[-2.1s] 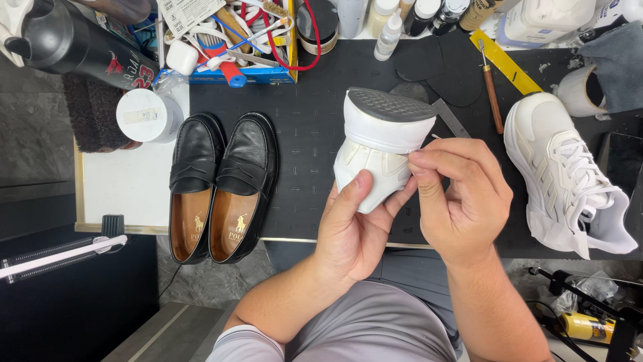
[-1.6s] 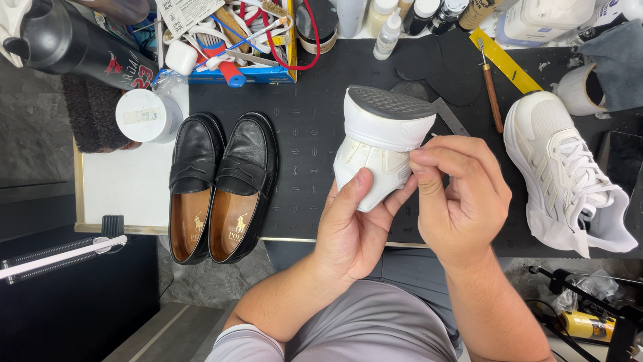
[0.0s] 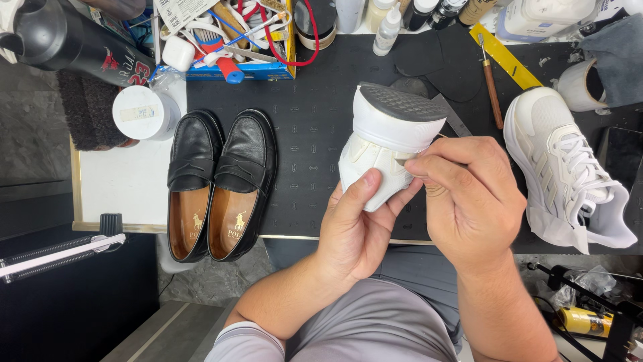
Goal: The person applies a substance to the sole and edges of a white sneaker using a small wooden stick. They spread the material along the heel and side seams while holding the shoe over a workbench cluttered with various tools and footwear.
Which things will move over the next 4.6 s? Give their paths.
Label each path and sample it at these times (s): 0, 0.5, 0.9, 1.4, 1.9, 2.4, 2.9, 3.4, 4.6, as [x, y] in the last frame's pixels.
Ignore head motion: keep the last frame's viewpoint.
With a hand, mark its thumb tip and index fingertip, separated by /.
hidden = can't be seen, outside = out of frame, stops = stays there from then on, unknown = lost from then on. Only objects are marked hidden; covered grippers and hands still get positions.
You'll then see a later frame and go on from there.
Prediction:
white sneaker: [390, 142] [390, 141] [391, 139] [398, 142] [399, 142] [400, 138] [344, 102] [386, 143] [382, 103]
white sneaker with paper tag: [563, 168] [563, 168] [563, 168] [563, 168] [563, 168] [563, 168] [563, 168] [563, 168] [579, 156]
small metal blade: [401, 161] [401, 161] [404, 158] [410, 160] [411, 160] [414, 154] hidden hidden hidden
left hand: [371, 172]/[386, 140] [370, 171]/[386, 139] [371, 170]/[388, 140] [377, 171]/[392, 140] [376, 169]/[393, 143] [377, 168]/[395, 140] [343, 142]/[342, 123] [302, 149]/[318, 139] [341, 140]/[321, 112]
right hand: [413, 162]/[417, 161] [413, 162]/[416, 161] [414, 160]/[422, 157] [417, 159]/[423, 153] [417, 158]/[425, 154] [419, 156]/[432, 153] [464, 144]/[457, 141] [501, 150]/[475, 158] [562, 202]/[581, 229]

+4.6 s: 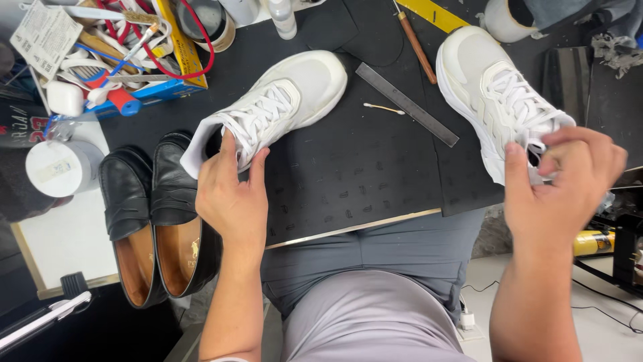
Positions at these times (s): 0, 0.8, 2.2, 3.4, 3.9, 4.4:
white sneaker: [271, 109] [238, 128] stops
white sneaker with paper tag: [502, 103] [366, 137] [315, 211] [321, 161] [322, 157] [329, 157]
small metal blade: hidden [439, 231] [402, 156] [408, 144] [402, 133] [408, 127]
left hand: [265, 150]/[229, 128] [311, 139]/[294, 91] [344, 196]/[320, 148] [340, 145]/[266, 87] [328, 134]/[253, 96] [339, 137]/[255, 100]
right hand: [508, 149]/[533, 173] [400, 205]/[438, 220] [367, 180]/[394, 170] [366, 143]/[398, 149] [370, 149]/[396, 144] [369, 137]/[396, 135]

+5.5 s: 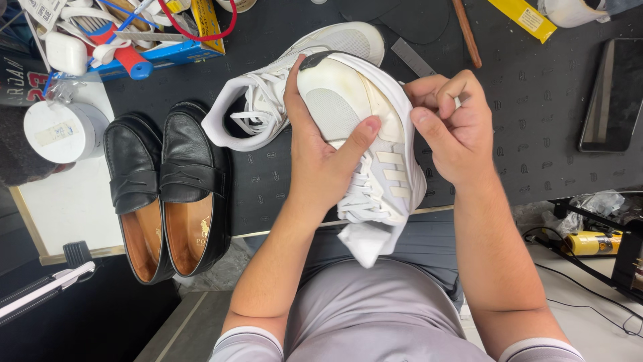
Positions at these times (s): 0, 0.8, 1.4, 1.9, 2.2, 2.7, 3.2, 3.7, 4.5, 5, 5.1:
white sneaker with paper tag: [365, 141] [366, 146] [368, 149] [369, 149] [381, 155] [387, 160] [389, 161] [330, 121] [362, 186] [372, 189] [372, 189]
small metal blade: [457, 102] [423, 122] hidden hidden hidden hidden hidden [445, 136] [423, 133] [427, 132] [434, 130]
left hand: [373, 125]/[304, 66] [369, 128]/[321, 51] [376, 137]/[328, 60] [378, 135]/[329, 61] [390, 160]/[352, 65] [403, 164]/[362, 73] [400, 158]/[361, 72] [271, 86]/[248, 46] [356, 210]/[376, 190] [367, 202]/[381, 188] [360, 199]/[376, 188]
right hand: [416, 108]/[442, 112] [407, 142]/[408, 133] [405, 156]/[416, 149] [401, 156]/[420, 148] [443, 140]/[425, 144] [428, 136]/[430, 144] [432, 133]/[439, 141] [445, 174]/[435, 150] [443, 154]/[418, 149] [450, 147]/[424, 148] [453, 145]/[426, 148]

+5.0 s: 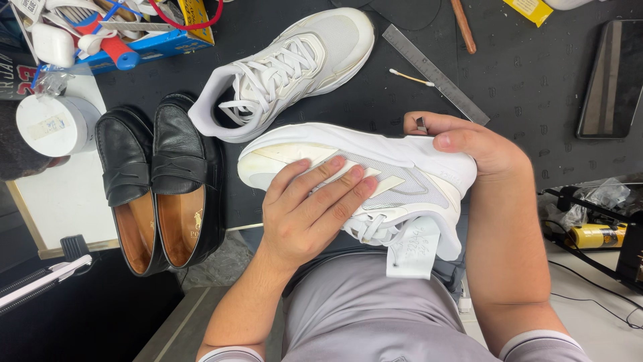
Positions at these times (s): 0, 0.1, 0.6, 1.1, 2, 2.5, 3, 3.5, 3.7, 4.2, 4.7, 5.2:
white sneaker with paper tag: [364, 183] [364, 183] [357, 166] [350, 159] [432, 110] [398, 104] [405, 93] [401, 102] stops
small metal blade: [421, 124] [428, 122] [450, 119] [463, 99] [566, 88] [542, 101] [484, 129] [401, 170] [399, 183] [397, 183] stops
left hand: [358, 196]/[371, 182] [352, 193]/[367, 182] [335, 206]/[301, 149] [322, 196]/[299, 128] [386, 201]/[333, 121] [395, 175]/[353, 102] [417, 168]/[368, 102] [421, 197]/[381, 118] [420, 197]/[384, 120] [423, 204]/[387, 125] [422, 208]/[386, 127] [421, 211]/[388, 131]
right hand: [444, 139]/[418, 141] [446, 136]/[421, 141] [432, 173]/[425, 130] [442, 127]/[446, 116] [541, 92]/[538, 55] [559, 101]/[542, 98] [416, 159]/[418, 142] [413, 181]/[412, 156] [418, 190]/[412, 166] [417, 196]/[411, 171] [413, 198]/[410, 173] [414, 201]/[406, 177]

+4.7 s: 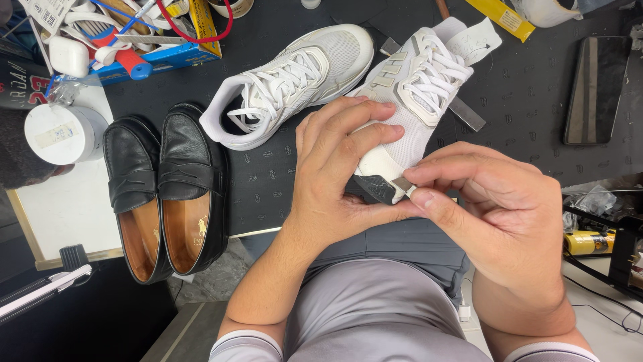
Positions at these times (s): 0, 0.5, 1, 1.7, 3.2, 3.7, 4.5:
small metal blade: [404, 185] [402, 187] [400, 189] [399, 189] [402, 190] [406, 200] hidden
thin whitish strip of sole trimming: hidden hidden hidden hidden [444, 231] [452, 229] [423, 205]
left hand: [428, 208]/[395, 130] [427, 211]/[397, 134] [431, 211]/[400, 137] [431, 215]/[401, 136] [428, 238]/[402, 141] [422, 245]/[407, 150] [424, 236]/[393, 139]
right hand: [421, 198]/[417, 174] [422, 200]/[414, 178] [421, 202]/[411, 178] [418, 201]/[411, 179] [418, 204]/[410, 186] [430, 213]/[419, 198] [427, 198]/[422, 170]

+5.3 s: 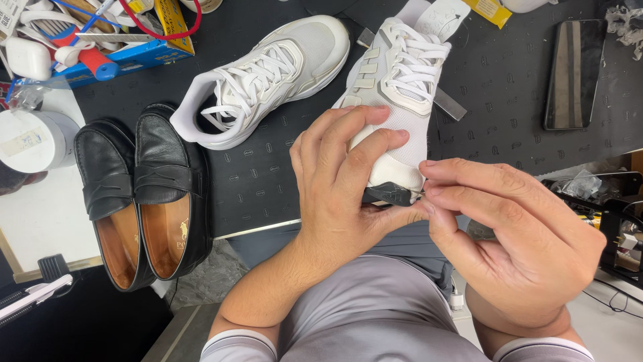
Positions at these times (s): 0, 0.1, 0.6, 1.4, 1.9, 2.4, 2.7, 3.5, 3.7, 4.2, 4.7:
white sneaker with paper tag: [397, 109] [398, 109] [399, 108] [396, 105] [399, 105] [401, 107] [400, 107] [399, 111] [401, 105] [393, 94] [389, 93]
left hand: [438, 211]/[394, 138] [437, 212]/[394, 140] [437, 209]/[396, 137] [438, 207]/[391, 136] [440, 208]/[397, 137] [443, 212]/[403, 141] [443, 211]/[402, 143] [438, 219]/[399, 145] [421, 215]/[396, 141] [389, 182]/[370, 121] [385, 183]/[366, 125]
right hand: [422, 184]/[442, 180] [423, 187]/[440, 184] [424, 192]/[433, 184] [418, 189]/[428, 179] [420, 187]/[431, 179] [429, 191]/[438, 184] [416, 199]/[431, 192] [420, 205]/[438, 193] [403, 203]/[418, 187] [376, 174]/[382, 158] [368, 173]/[370, 158]

